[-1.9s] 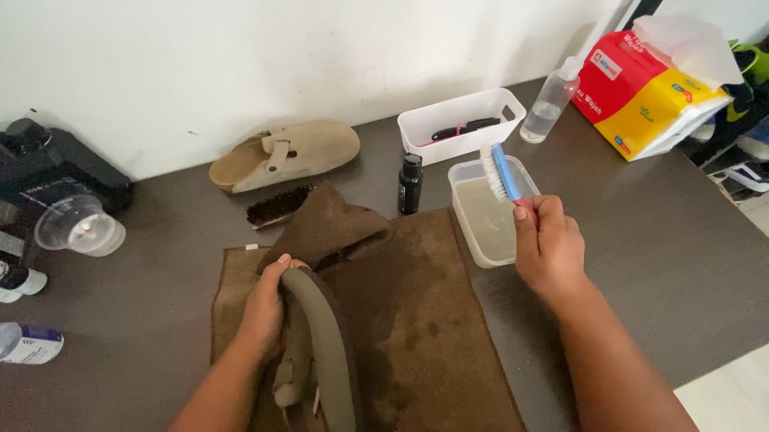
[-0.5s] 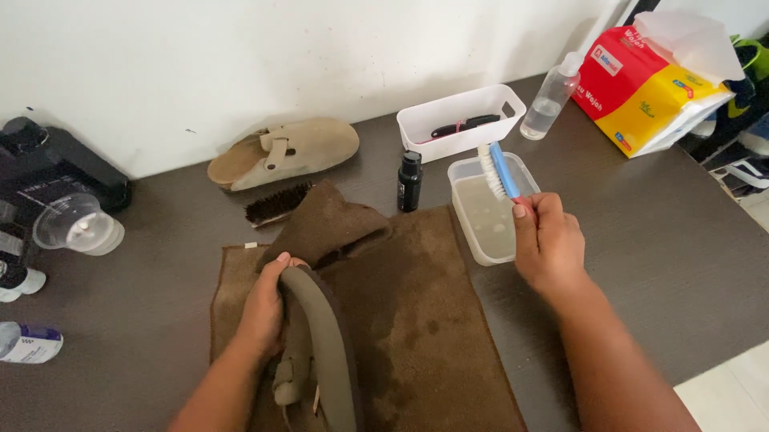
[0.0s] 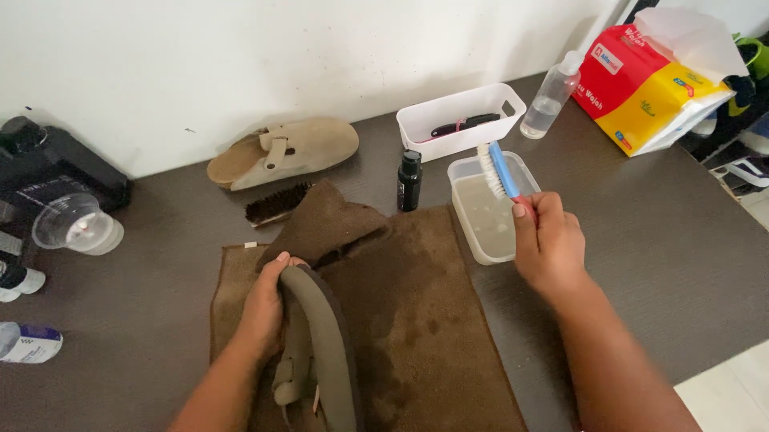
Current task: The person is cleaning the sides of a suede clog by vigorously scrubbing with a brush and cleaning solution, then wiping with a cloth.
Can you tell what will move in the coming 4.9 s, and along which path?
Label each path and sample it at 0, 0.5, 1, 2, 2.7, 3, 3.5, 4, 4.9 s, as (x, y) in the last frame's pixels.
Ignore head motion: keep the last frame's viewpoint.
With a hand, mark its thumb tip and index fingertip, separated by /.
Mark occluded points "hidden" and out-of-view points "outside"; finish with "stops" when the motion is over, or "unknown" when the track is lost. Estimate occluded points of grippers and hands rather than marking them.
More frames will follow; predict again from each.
right hand: (521, 209)/(528, 212) (522, 208)/(527, 212) (522, 208)/(527, 213) (521, 208)/(526, 212) (521, 208)/(526, 212) (520, 207)/(527, 211) (520, 208)/(527, 210) (520, 208)/(533, 181) (522, 206)/(525, 173)

